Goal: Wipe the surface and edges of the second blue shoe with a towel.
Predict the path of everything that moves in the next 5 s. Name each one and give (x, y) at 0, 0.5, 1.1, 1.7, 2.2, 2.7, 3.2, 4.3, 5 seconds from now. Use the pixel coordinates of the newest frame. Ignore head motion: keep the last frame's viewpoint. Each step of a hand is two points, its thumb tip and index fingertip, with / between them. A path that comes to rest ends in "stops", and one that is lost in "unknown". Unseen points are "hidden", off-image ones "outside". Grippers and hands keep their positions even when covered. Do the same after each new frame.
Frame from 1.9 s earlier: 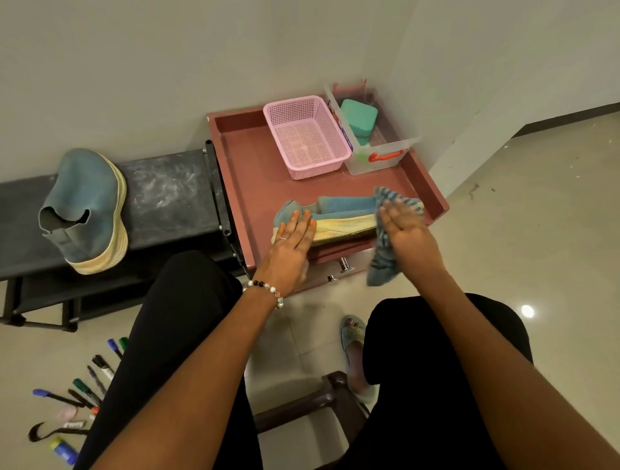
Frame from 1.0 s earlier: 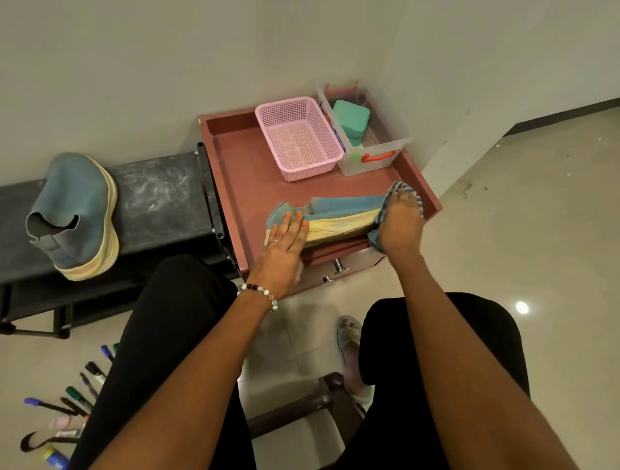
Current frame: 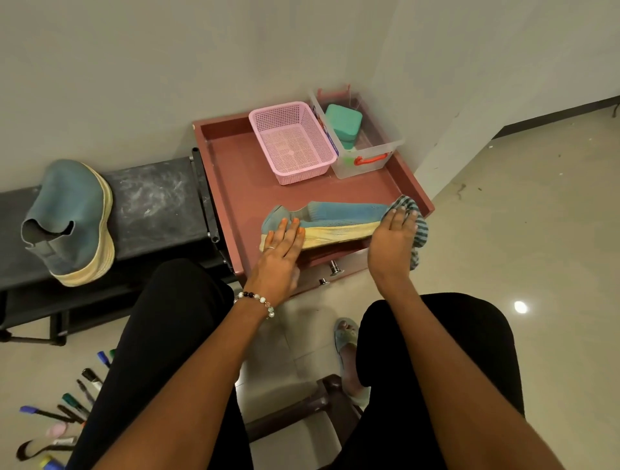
blue slip-on shoe: (335, 222) (335, 214) (324, 235) (315, 247) (325, 281) (326, 289) (308, 230) (301, 216) (301, 216)
blue striped towel: (411, 219) (325, 271) (389, 247) (355, 236) (334, 242) (333, 243) (384, 234) (304, 231) (299, 243)
left hand: (286, 272)/(298, 231) (285, 251)/(302, 230) (267, 256)/(278, 246) (318, 239)/(307, 216) (321, 240)/(304, 216) (294, 231)/(305, 208) (272, 220)/(274, 199) (271, 245)/(281, 216) (272, 248)/(279, 218)
right hand: (389, 236)/(400, 207) (351, 253)/(333, 230) (411, 232)/(410, 219) (368, 223)/(356, 213) (350, 226)/(341, 218) (368, 214)/(361, 215) (378, 210)/(397, 198) (306, 248)/(293, 228) (310, 249)/(291, 236)

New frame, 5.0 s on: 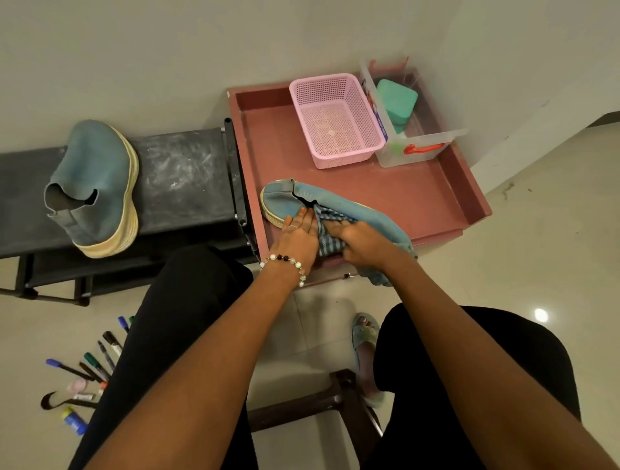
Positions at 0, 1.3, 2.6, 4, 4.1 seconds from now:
blue striped towel: (333, 236) (365, 258) (331, 234) (342, 244) (363, 253)
right hand: (345, 245)/(325, 228) (380, 263)/(353, 259) (342, 238)/(324, 219) (358, 251)/(336, 233) (379, 258)/(353, 244)

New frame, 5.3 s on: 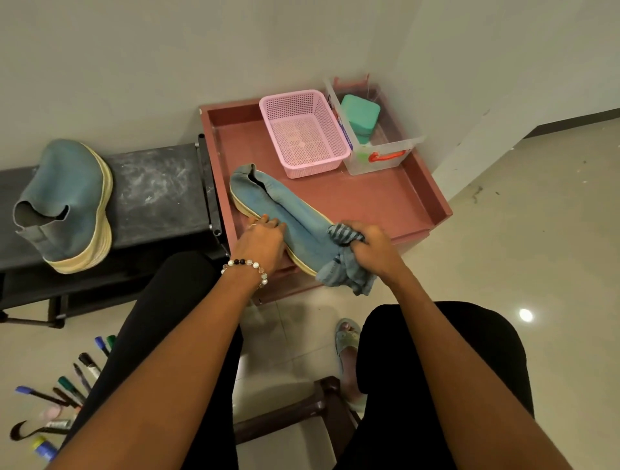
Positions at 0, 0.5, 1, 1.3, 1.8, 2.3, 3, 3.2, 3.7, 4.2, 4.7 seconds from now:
blue slip-on shoe: (294, 219) (277, 203) (280, 204) (277, 207) (277, 203) (285, 218) (280, 205) (281, 218) (283, 215) (283, 220) (286, 221)
blue striped towel: (346, 261) (292, 227) (285, 235) (287, 256) (285, 243) (308, 280) (289, 256) (308, 277) (289, 262) (308, 284) (315, 290)
left hand: (284, 240)/(282, 223) (264, 254)/(277, 229) (263, 240)/(270, 209) (261, 243)/(270, 211) (265, 248)/(268, 213) (262, 256)/(269, 218) stops
right hand: (356, 244)/(337, 226) (299, 251)/(292, 227) (286, 245)/(281, 214) (295, 260)/(291, 223) (281, 238)/(279, 210) (314, 285)/(311, 250) (289, 246)/(278, 210) (318, 276)/(301, 245) (304, 270)/(292, 232) (321, 286)/(304, 252) (328, 287)/(309, 258)

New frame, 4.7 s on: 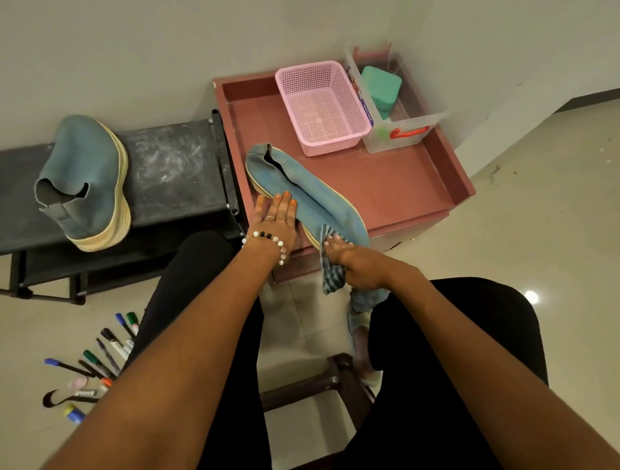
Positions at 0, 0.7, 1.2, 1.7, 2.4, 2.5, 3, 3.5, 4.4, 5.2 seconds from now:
blue striped towel: (335, 269) (332, 268) (329, 266) (378, 219) (343, 232) (347, 231) (360, 221) (345, 216) (345, 192) (340, 241)
left hand: (281, 236)/(289, 196) (279, 234)/(289, 195) (281, 236)/(289, 196) (359, 208)/(352, 188) (306, 190)/(302, 205) (303, 190)/(298, 211) (345, 193)/(338, 228) (312, 184)/(292, 173) (307, 183)/(295, 183) (314, 206)/(304, 189)
right hand: (349, 266)/(328, 238) (343, 264)/(325, 234) (340, 264)/(317, 236) (382, 211)/(361, 191) (367, 215)/(357, 207) (368, 208)/(360, 200) (381, 189)/(378, 180) (380, 182)/(381, 178) (397, 162)/(386, 163) (351, 193)/(343, 147)

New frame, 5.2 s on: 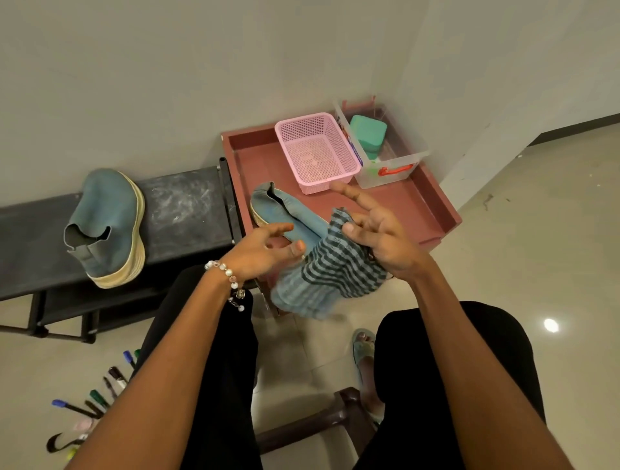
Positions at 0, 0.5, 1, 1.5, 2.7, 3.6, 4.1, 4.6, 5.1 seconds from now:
blue striped towel: (332, 269) (329, 263) (395, 251) (350, 263) (338, 274) (330, 271) (315, 264) (307, 254) (356, 278)
left hand: (308, 239)/(301, 224) (313, 235)/(321, 237) (302, 246)/(301, 237) (297, 256)/(305, 229) (288, 259)/(297, 219) (278, 249)/(289, 219) (273, 250)/(289, 220) (280, 243)/(288, 219) (274, 249)/(290, 220)
right hand: (339, 227)/(331, 188) (345, 270)/(333, 239) (388, 230)/(393, 229) (338, 283)/(326, 255) (335, 294)/(313, 256) (340, 283)/(314, 255) (315, 270)/(301, 247) (309, 250)/(294, 229) (364, 275)/(342, 278)

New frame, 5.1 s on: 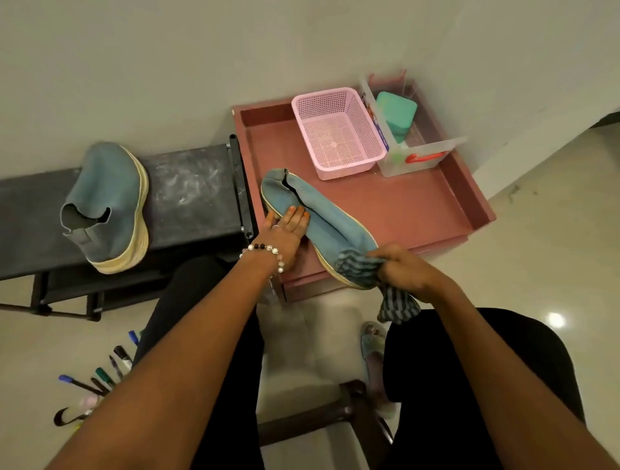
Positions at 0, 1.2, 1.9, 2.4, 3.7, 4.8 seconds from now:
blue slip-on shoe: (324, 227) (321, 231) (317, 228) (307, 223) (309, 225) (316, 229)
blue striped towel: (378, 279) (360, 239) (360, 245) (342, 223) (335, 232) (342, 256)
left hand: (287, 240)/(305, 208) (311, 259)/(325, 254) (300, 253)/(311, 228) (302, 254)/(307, 228) stops
right hand: (387, 275)/(363, 279) (361, 254)/(346, 231) (334, 257)/(334, 232) (321, 240)/(314, 215) (329, 252)/(320, 227) (340, 274)/(332, 245)

